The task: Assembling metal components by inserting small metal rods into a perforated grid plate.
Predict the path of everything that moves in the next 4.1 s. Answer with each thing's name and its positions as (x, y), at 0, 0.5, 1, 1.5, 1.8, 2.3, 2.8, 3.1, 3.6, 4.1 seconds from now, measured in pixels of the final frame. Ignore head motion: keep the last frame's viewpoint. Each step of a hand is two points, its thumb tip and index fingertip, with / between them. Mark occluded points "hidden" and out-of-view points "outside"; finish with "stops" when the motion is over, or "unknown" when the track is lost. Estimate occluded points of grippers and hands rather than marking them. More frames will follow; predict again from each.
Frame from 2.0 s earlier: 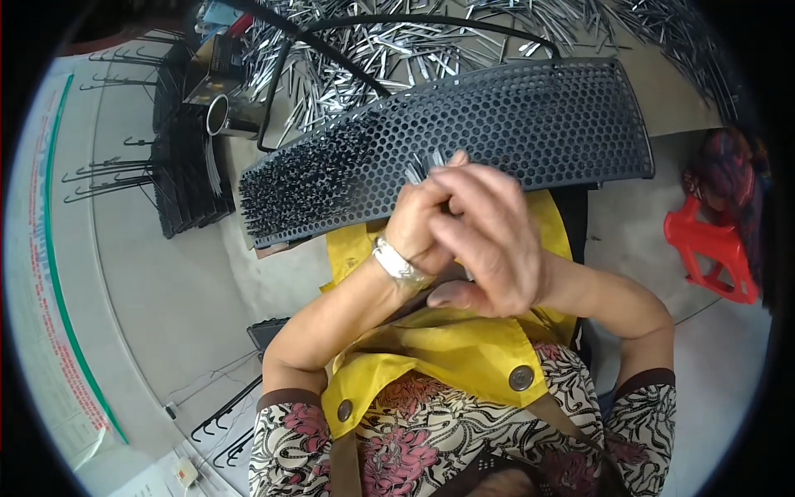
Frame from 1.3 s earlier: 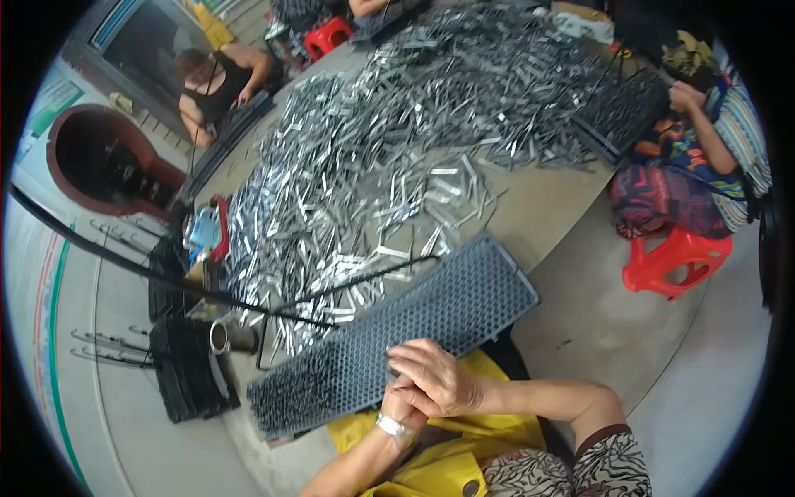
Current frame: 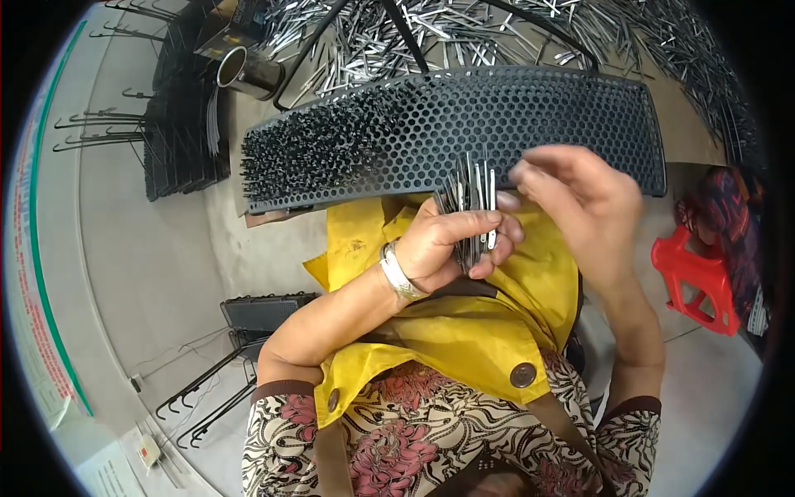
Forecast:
bundle of small metal rods: (470, 211) (467, 217) (448, 212) (445, 216) (440, 213) (436, 207) (419, 191) (426, 206) stops
small metal rod: (492, 205) (514, 192) (507, 122) hidden hidden hidden hidden hidden hidden hidden
small metal rod: hidden hidden hidden hidden hidden (461, 205) (452, 158) (439, 82) (412, 75) hidden
left hand: (492, 214)/(507, 202) (497, 225)/(511, 214) (466, 202)/(479, 200) (461, 207)/(474, 208) (457, 203)/(470, 205) (461, 200)/(472, 198) (447, 188)/(457, 189) (445, 197)/(454, 202) stops
right hand: (521, 190)/(518, 174) (509, 182)/(501, 178) (509, 121)/(509, 97) (439, 57)/(430, 44) (427, 76)/(409, 65) (453, 175)/(452, 175) (458, 143)/(458, 127) (447, 58)/(448, 48) (419, 66)/(416, 59) (431, 81)/(405, 70)

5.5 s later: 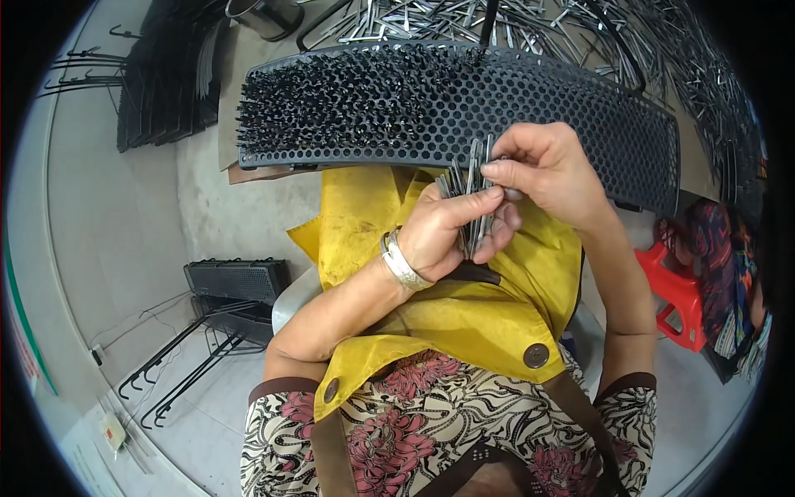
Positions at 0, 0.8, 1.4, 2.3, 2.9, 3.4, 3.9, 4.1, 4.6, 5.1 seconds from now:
bundle of small metal rods: (468, 199) (455, 180) (474, 167) (462, 177) (461, 177) (465, 174) (453, 193) stops
small metal rod: (487, 168) (532, 99) (520, 157) (492, 53) (487, 53) hidden hidden hidden hidden hidden
small metal rod: hidden hidden hidden (489, 155) (488, 156) (497, 153) (487, 51) hidden hidden hidden
small metal rod: hidden hidden hidden hidden hidden hidden hidden (471, 168) (516, 97) (515, 57)
left hand: (492, 190)/(508, 191) (477, 172)/(487, 180) (499, 167)/(504, 170) (483, 176)/(489, 187) (482, 176)/(491, 187) (490, 176)/(500, 182) (473, 179)/(486, 191) (476, 177)/(492, 189) (483, 183)/(497, 193) (479, 181)/(494, 187)
right hand: (487, 169)/(489, 166) (553, 78)/(552, 80) (522, 118)/(526, 121) (502, 35)/(507, 29) (490, 45)/(493, 37) (504, 116)/(499, 113) (497, 44)/(499, 34) (483, 69)/(487, 59) (529, 79)/(524, 82) (532, 44)/(535, 37)

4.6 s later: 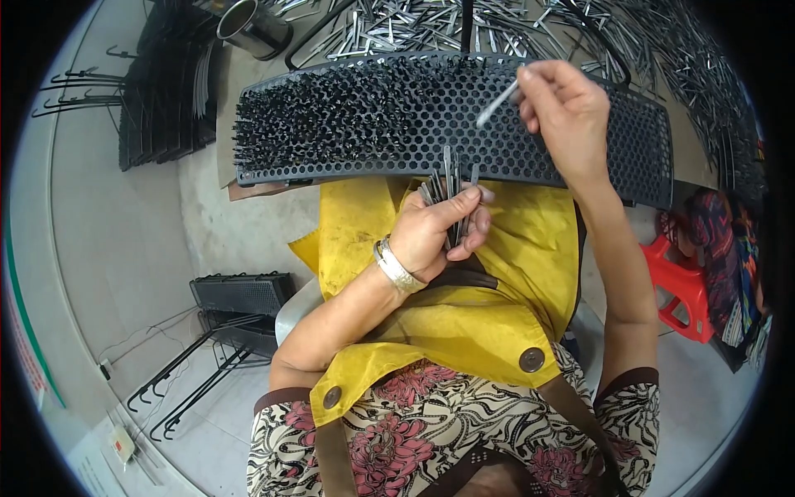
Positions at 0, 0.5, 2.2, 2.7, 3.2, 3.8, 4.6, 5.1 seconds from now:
bundle of small metal rods: (450, 198) (445, 198) (450, 206) (455, 210) (451, 218) (450, 217) (446, 213) (444, 211)
small metal rod: (499, 102) (495, 62) hidden hidden hidden hidden hidden hidden
small metal rod: hidden hidden (451, 175) (491, 136) (490, 62) hidden hidden hidden
small metal rod: hidden hidden hidden hidden (472, 187) (479, 192) (452, 48) hidden
right hand: (510, 83)/(506, 85) (510, 47)/(514, 40) (478, 83)/(478, 68) (509, 109)/(507, 115) (501, 55)/(504, 47) (473, 150)/(476, 150) (465, 55)/(464, 45) (469, 133)/(466, 114)

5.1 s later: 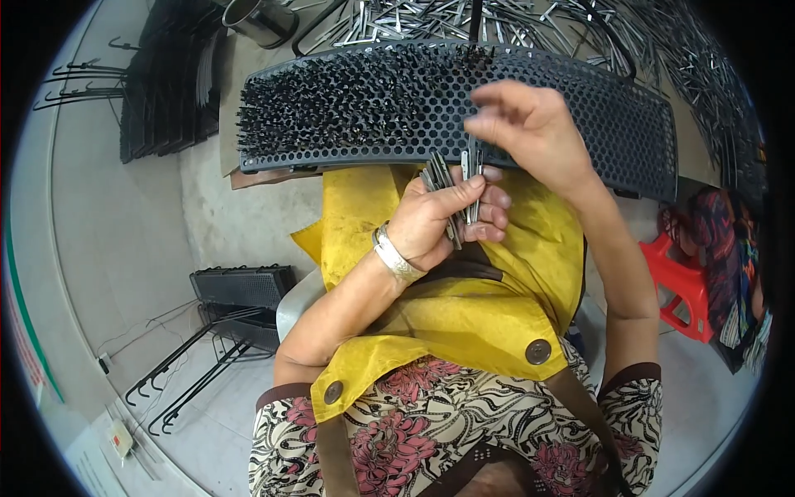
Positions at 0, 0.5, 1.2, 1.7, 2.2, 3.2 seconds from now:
small metal rod: (473, 171) (494, 69) hidden hidden hidden hidden
small metal rod: hidden (481, 192) (475, 186) (481, 49) hidden hidden
small metal rod: (466, 186) (469, 191) (463, 184) (468, 188) (466, 184) (463, 71)
left hand: (478, 177)/(495, 176) (482, 183)/(497, 184) (474, 172)/(491, 173) (476, 172)/(495, 176) (475, 170)/(496, 174) (491, 189)/(507, 175)
right hand: (476, 120)/(474, 102) (503, 57)/(512, 43) (474, 107)/(471, 95) (485, 48)/(496, 39) (457, 86)/(462, 76) (472, 72)/(466, 63)

